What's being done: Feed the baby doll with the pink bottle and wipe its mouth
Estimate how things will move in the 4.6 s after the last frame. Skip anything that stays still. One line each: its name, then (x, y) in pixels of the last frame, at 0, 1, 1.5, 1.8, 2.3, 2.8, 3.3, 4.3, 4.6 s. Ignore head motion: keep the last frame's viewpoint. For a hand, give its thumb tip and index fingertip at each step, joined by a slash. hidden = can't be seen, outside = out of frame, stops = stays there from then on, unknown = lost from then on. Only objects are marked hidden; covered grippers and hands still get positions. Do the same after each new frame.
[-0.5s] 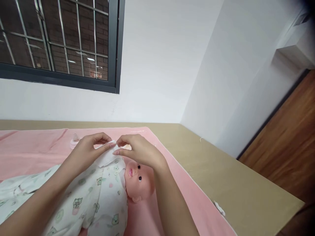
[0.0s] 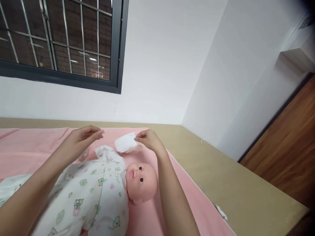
white wipe: (126, 142) (135, 130) (133, 143) stops
pink baby bottle: (83, 154) (83, 154) (83, 154) (83, 154) (80, 150) (78, 147) (83, 132) (109, 146) (111, 144)
clear bottle cap: (154, 148) (154, 148) (154, 148) (154, 148) (154, 148) (154, 145) (156, 134) (119, 132) (119, 131)
right hand: (135, 139)/(136, 141) (139, 127)/(138, 128) (141, 136)/(143, 142) (151, 133)/(149, 140) (152, 147)/(156, 141) (154, 149)/(157, 142) (152, 133)/(158, 130) (115, 144)/(118, 121) (105, 154)/(122, 119)

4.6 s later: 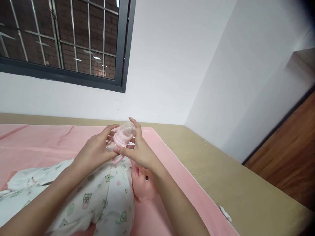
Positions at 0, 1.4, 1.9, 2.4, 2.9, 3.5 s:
pink baby bottle: (120, 142) (160, 138) (161, 142) stops
clear bottle cap: (128, 130) (165, 131) (164, 135) stops
right hand: (115, 152)/(129, 118) (160, 137)/(169, 124) (160, 141)/(170, 130) (168, 140)/(174, 136) (167, 146)/(169, 144) (167, 148)/(170, 143)

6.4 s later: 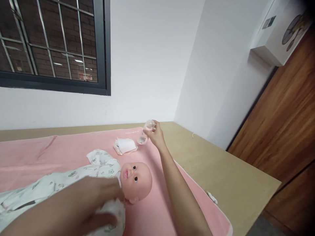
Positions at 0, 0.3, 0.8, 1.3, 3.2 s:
pink baby bottle: (145, 134) (115, 144) (94, 153) (82, 147) (63, 158)
clear bottle cap: (150, 125) (124, 128) (111, 140) (139, 124) hidden
left hand: (120, 194)/(120, 193) (106, 153)/(102, 135) (98, 157)/(102, 141) (81, 149)/(86, 134) (61, 142)/(54, 129)
right hand: (145, 130)/(151, 121) (113, 141)/(126, 117) (97, 153)/(106, 134) (136, 126)/(141, 118) (146, 141)/(147, 138)

